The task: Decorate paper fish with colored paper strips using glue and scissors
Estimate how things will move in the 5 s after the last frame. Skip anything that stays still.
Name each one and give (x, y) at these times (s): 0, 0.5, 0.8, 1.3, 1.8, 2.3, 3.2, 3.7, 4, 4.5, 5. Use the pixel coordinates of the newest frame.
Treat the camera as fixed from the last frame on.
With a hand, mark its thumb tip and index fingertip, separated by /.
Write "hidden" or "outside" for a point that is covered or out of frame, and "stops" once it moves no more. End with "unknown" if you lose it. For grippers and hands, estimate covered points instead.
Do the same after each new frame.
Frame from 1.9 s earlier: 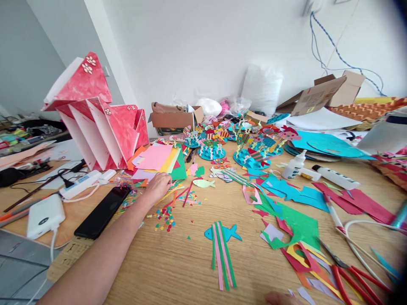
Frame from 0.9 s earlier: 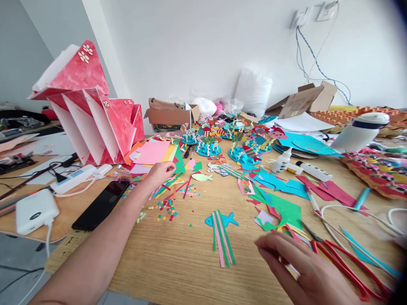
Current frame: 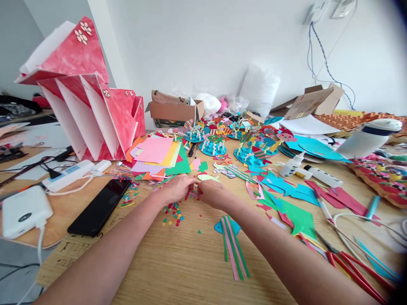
short pink paper strip: hidden (201, 184) (204, 188) (223, 202) (239, 212) (240, 230) (236, 229) stops
left hand: (186, 186)/(200, 185) (195, 183)/(203, 181) (202, 185)/(200, 189) (220, 192)/(213, 196) (239, 205)/(232, 209) (238, 217)/(235, 220) (232, 216)/(231, 219) stops
right hand: (197, 193)/(198, 193) (211, 190)/(208, 195) (211, 194)/(210, 198) (234, 207)/(222, 202) (248, 219)/(242, 223) (249, 241)/(242, 242) (244, 245)/(237, 244) (244, 244)/(240, 247) (244, 245)/(241, 248) (251, 254)/(238, 248) (246, 245)/(241, 247)

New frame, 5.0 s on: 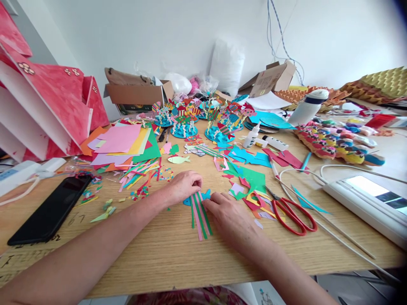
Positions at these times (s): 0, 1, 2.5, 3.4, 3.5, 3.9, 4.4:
left hand: (197, 188)/(199, 191) (192, 186)/(194, 189) (186, 178)/(188, 181) (185, 177)/(192, 183) (193, 184)/(201, 190) (197, 189)/(203, 195) (199, 193)/(204, 199)
right hand: (211, 211)/(207, 213) (211, 213)/(207, 214) (213, 213)/(206, 214) (216, 216)/(206, 213) (217, 218)/(206, 214) (215, 219)/(208, 220) (212, 213)/(206, 213)

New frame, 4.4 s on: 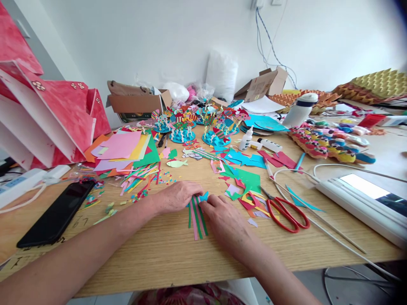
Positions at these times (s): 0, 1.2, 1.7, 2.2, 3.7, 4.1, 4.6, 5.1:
long tapered green paper strip: hidden hidden hidden hidden (203, 165) (228, 199) (222, 217) (226, 223)
left hand: (196, 195)/(201, 200) (138, 168)/(138, 173) (123, 167)/(132, 168) (132, 175)/(130, 179) (192, 174)/(189, 179) (227, 187)/(223, 183) (225, 190)/(219, 194) (220, 188)/(215, 190)
right hand: (209, 213)/(203, 214) (227, 234)/(225, 237) (226, 230)/(222, 228) (226, 230)/(221, 228) (196, 169)/(200, 174) (226, 197)/(230, 205) (218, 216)/(224, 224) (223, 216)/(227, 207)

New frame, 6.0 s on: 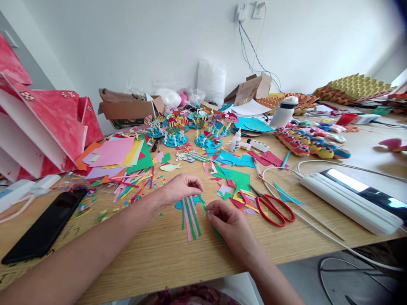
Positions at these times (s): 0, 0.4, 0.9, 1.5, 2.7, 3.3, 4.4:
long tapered green paper strip: (210, 219) (203, 214) (200, 214) stops
left hand: (203, 194)/(204, 194) (198, 193)/(200, 194) (197, 193)/(198, 194) (195, 193)/(197, 194) (196, 192)/(197, 196) (199, 193)/(197, 197) (191, 200)/(195, 207)
right hand: (207, 216)/(207, 214) (205, 216)/(198, 214) (202, 216)/(194, 216) (201, 216)/(194, 216) (201, 216)/(194, 213) (202, 217)/(195, 218) (203, 217)/(197, 216)

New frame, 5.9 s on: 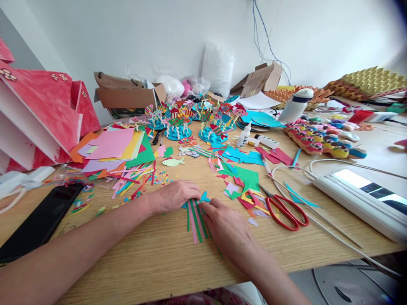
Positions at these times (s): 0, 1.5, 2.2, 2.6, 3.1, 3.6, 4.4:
long tapered green paper strip: (204, 219) (205, 218) (205, 217) (209, 227) stops
left hand: (198, 197)/(200, 205) (196, 196)/(200, 206) (192, 195)/(198, 206) (183, 181)/(185, 183) (141, 158)/(148, 155) (127, 167)/(132, 168) (125, 171)/(128, 171)
right hand: (208, 215)/(203, 215) (210, 219)/(203, 217) (208, 220)/(203, 221) (243, 233)/(232, 231) (240, 247)/(243, 261) (235, 238)/(231, 238) (233, 238)/(230, 236)

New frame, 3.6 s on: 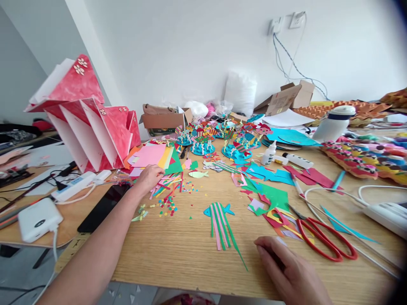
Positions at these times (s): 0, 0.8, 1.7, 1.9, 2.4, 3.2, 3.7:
thin pink paper strip: hidden hidden (181, 163) (186, 170) (200, 180) (229, 199) (235, 204)
left hand: (161, 175)/(165, 176) (159, 178)/(161, 178) (177, 173)/(175, 173) (181, 175)/(179, 177) (196, 181)/(197, 186) (226, 187)/(221, 198) (234, 196)/(226, 203)
right hand: (259, 251)/(256, 251) (257, 251)/(255, 250) (257, 235)/(253, 235) (236, 213)/(229, 203) (206, 185)/(201, 188) (243, 206)/(236, 210) (247, 213)/(241, 212)

